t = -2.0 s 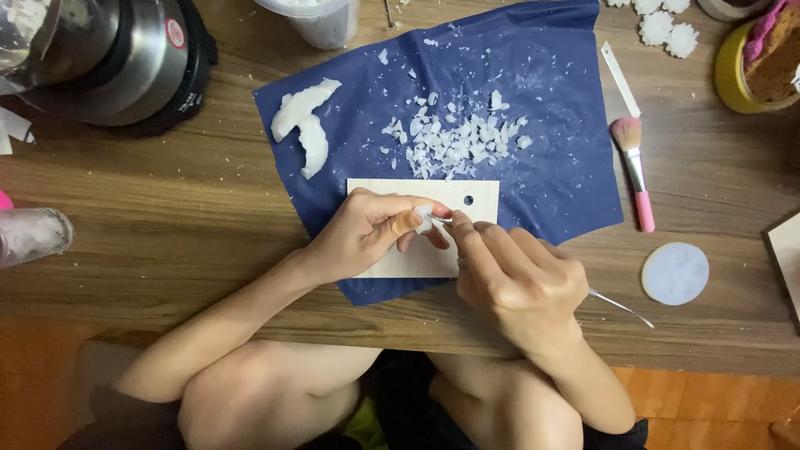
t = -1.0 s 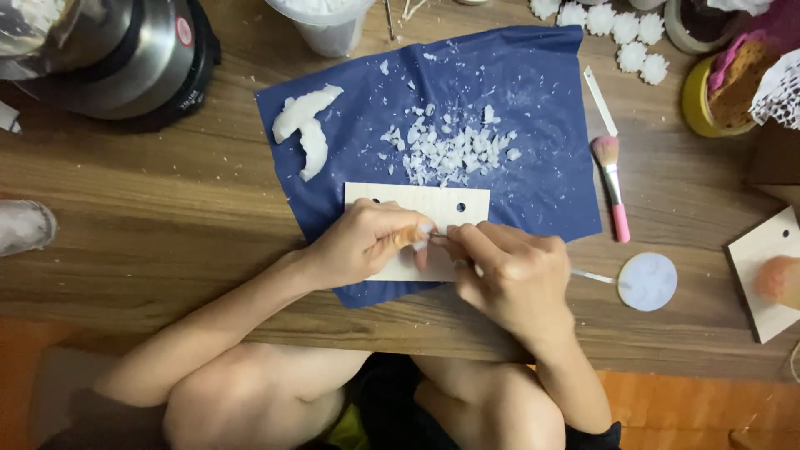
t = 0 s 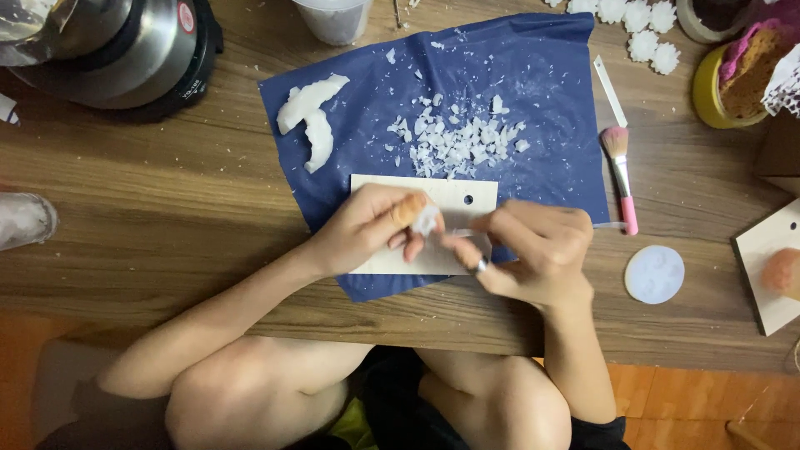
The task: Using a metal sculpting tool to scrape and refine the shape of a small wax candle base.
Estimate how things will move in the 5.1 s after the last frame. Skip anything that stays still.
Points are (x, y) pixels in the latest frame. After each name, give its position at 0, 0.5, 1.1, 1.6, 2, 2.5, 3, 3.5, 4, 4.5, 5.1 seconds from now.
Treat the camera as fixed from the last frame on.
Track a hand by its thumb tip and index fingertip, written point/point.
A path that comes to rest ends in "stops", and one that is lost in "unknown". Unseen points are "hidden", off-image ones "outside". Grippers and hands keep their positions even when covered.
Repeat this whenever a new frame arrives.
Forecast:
small white wax candle base: (426, 220) (436, 213) (433, 197) (432, 196) (389, 155) (392, 155) (407, 165) (405, 167) (411, 175) (425, 183) (415, 186)
thin metal sculpting tool: (535, 229) (510, 228) (543, 210) (539, 214) (545, 198) (531, 213) (536, 198) (508, 199) (528, 200) (529, 215) (527, 221)
left hand: (427, 197)/(426, 249) (427, 202)/(458, 216) (422, 192)/(460, 174) (423, 200)/(460, 177) (371, 148)/(414, 147) (374, 147)/(418, 140) (412, 181)/(420, 139) (414, 185)/(418, 145) (420, 193)/(427, 152) (420, 194)/(442, 151) (426, 191)/(442, 165)
right hand: (449, 238)/(473, 238) (454, 215)/(454, 201) (512, 170)/(487, 157) (509, 194)/(479, 189) (464, 157)/(508, 186) (444, 242)/(473, 225) (470, 201)/(487, 196) (433, 195)/(465, 193) (487, 172)/(472, 145) (490, 198)/(464, 188) (498, 216)/(459, 198)

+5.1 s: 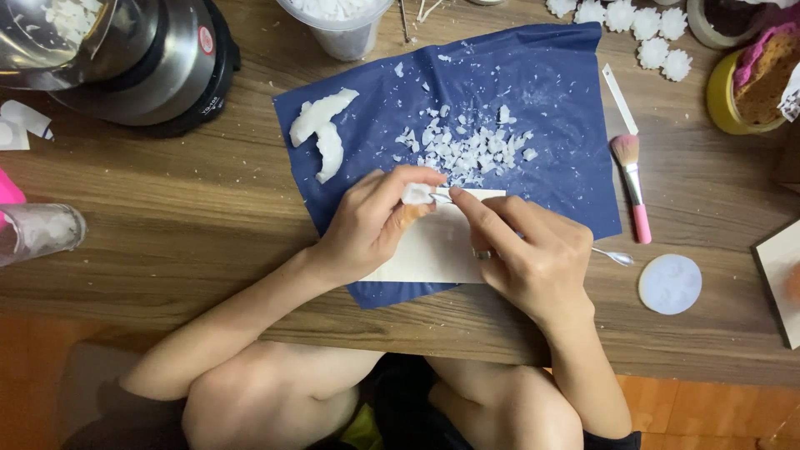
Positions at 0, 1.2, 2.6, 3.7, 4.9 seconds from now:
small white wax candle base: (419, 194) (421, 188) (408, 232) (397, 230) (392, 242)
thin metal sculpting tool: (529, 228) (521, 244) (517, 261) (522, 269) (506, 292)
left hand: (429, 199)/(444, 173) (407, 180)/(448, 151) (449, 247)/(444, 224) (422, 228)/(414, 226) (434, 238)/(401, 244)
right hand: (500, 223)/(461, 205) (491, 216)/(461, 187) (460, 234)/(441, 215) (452, 233)/(437, 220) (438, 247)/(432, 231)

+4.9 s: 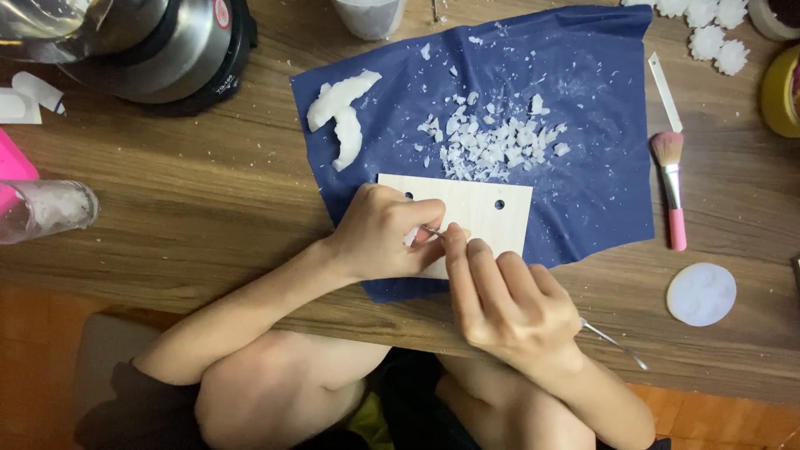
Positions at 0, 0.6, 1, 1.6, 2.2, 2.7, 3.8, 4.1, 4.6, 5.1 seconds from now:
small white wax candle base: (411, 235) (421, 240) (412, 226) (417, 236) (417, 246) (417, 254) (421, 244) (422, 242) (409, 218) (422, 213)
thin metal sculpting tool: (534, 296) (542, 283) (551, 282) (535, 288) (538, 299) (544, 278) (534, 275) (534, 260) (598, 219) (557, 239)
left hand: (456, 233)/(421, 237) (456, 251)/(433, 248) (454, 217)/(407, 232) (432, 221)/(424, 229) (456, 244)/(445, 230) (450, 249)/(425, 256) (454, 222)/(424, 237) (453, 240)/(425, 244) (451, 208)/(411, 222) (456, 218)/(449, 215)
right hand: (462, 244)/(457, 226) (492, 256)/(461, 240) (466, 238)/(474, 236) (458, 235)/(461, 236) (459, 247)/(455, 240) (480, 254)/(469, 251) (482, 257)/(465, 248) (478, 258)/(477, 266) (496, 178)/(550, 200) (485, 221)/(491, 229)

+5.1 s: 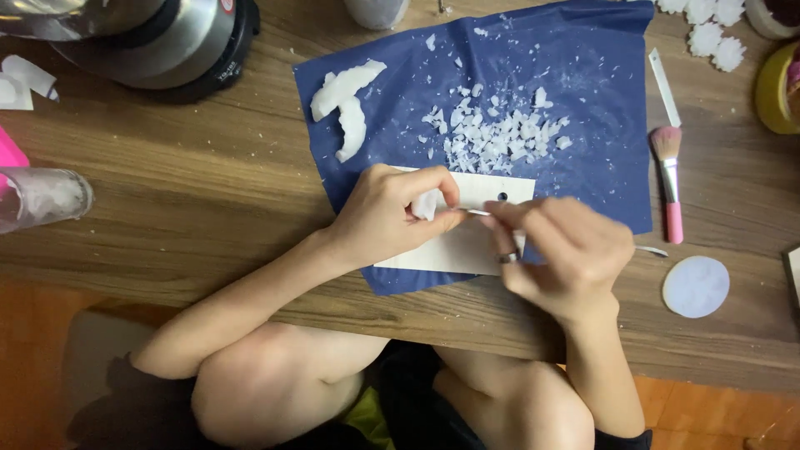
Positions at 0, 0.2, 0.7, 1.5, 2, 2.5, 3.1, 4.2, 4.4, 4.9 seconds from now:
small white wax candle base: (425, 205) (426, 209) (421, 218) (425, 233) (422, 251) (471, 179) (465, 179) (452, 196) (449, 199) (441, 220)
thin metal sculpting tool: (560, 230) (560, 242) (548, 253) (546, 276) (552, 264) (582, 230) (573, 228) (565, 244) (555, 243) (550, 241)
left hand: (458, 210)/(452, 206) (463, 218)/(442, 213) (446, 199)/(418, 216) (442, 214)/(431, 221) (453, 241)/(433, 244) (173, 356)/(253, 365) (192, 405)/(262, 361) (490, 245)/(476, 164) (496, 244)/(469, 149) (465, 243)/(456, 219)
right hand: (488, 212)/(494, 221) (496, 216)/(491, 223) (467, 218)/(479, 212) (457, 224)/(463, 224) (486, 247)/(471, 244) (527, 186)/(520, 208) (505, 175)/(507, 198) (493, 205)/(497, 204) (478, 206)/(496, 207) (486, 218)/(484, 227)

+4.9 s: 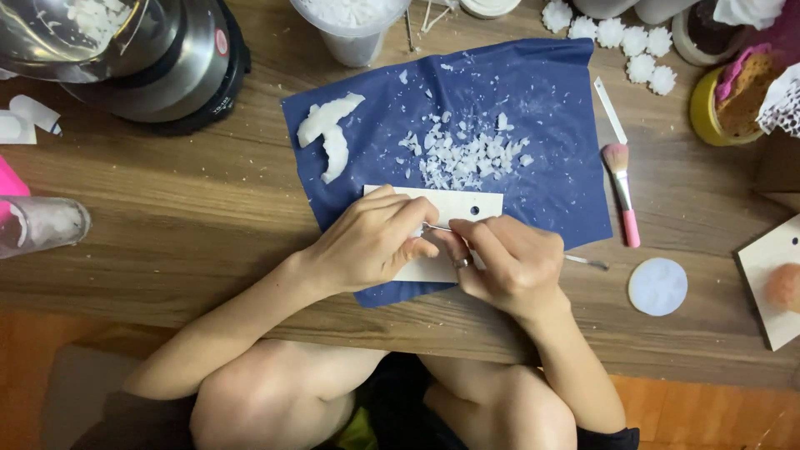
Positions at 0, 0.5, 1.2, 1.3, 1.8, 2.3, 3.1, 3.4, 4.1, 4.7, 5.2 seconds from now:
small white wax candle base: (418, 230) (409, 212) (415, 198) (404, 196) (404, 185) (410, 194) (458, 220) (464, 222) (457, 214) (441, 234) (445, 239)
thin metal sculpting tool: (515, 245) (545, 225) (571, 210) (571, 212) (564, 212) (525, 215) (534, 246) (526, 240) (518, 238) (520, 241) (503, 249)
left hand: (439, 249)/(432, 229) (405, 208)/(430, 223) (419, 207)/(441, 180) (413, 203)/(430, 198) (412, 209)/(433, 176) (428, 213)/(431, 189) (437, 232)/(468, 198) (432, 229)/(445, 194) (429, 205)/(444, 201) (446, 247)/(447, 226) (442, 237)/(440, 236)
right hand: (458, 227)/(457, 235) (473, 205)/(489, 212) (492, 173)/(512, 195) (492, 174)/(515, 202) (486, 178)/(503, 196) (469, 197)/(474, 194) (465, 235)/(467, 211) (464, 233)/(471, 218) (461, 228)/(464, 211) (458, 245)/(455, 227) (452, 270)/(456, 252)

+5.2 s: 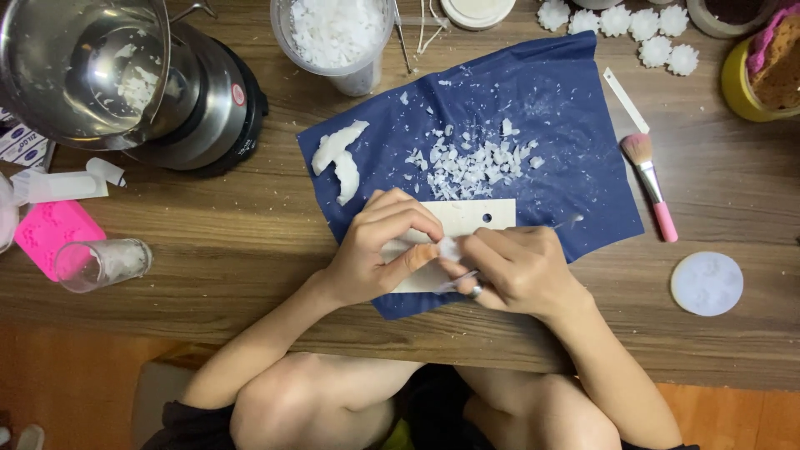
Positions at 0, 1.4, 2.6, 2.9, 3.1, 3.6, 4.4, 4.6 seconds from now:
small white wax candle base: (449, 249) (426, 203) (379, 334) (420, 362) (434, 358) (417, 296) (429, 263) (437, 255)
thin metal sculpting tool: (509, 255) (563, 209) (583, 333) (508, 330) (503, 335) (531, 315) (494, 303) (493, 289)
left hand: (444, 248)/(444, 246) (421, 207)/(430, 206) (366, 349)/(395, 346) (402, 373)/(428, 376) (425, 360)/(445, 364) (412, 305)/(433, 298) (429, 279)/(459, 246) (447, 282)/(454, 218)
right hand: (455, 279)/(464, 261) (485, 197)/(495, 167) (606, 286)/(597, 303) (546, 276)/(536, 304) (538, 278)/(528, 306) (547, 275)/(527, 294) (461, 284)/(444, 251) (460, 279)/(450, 239)

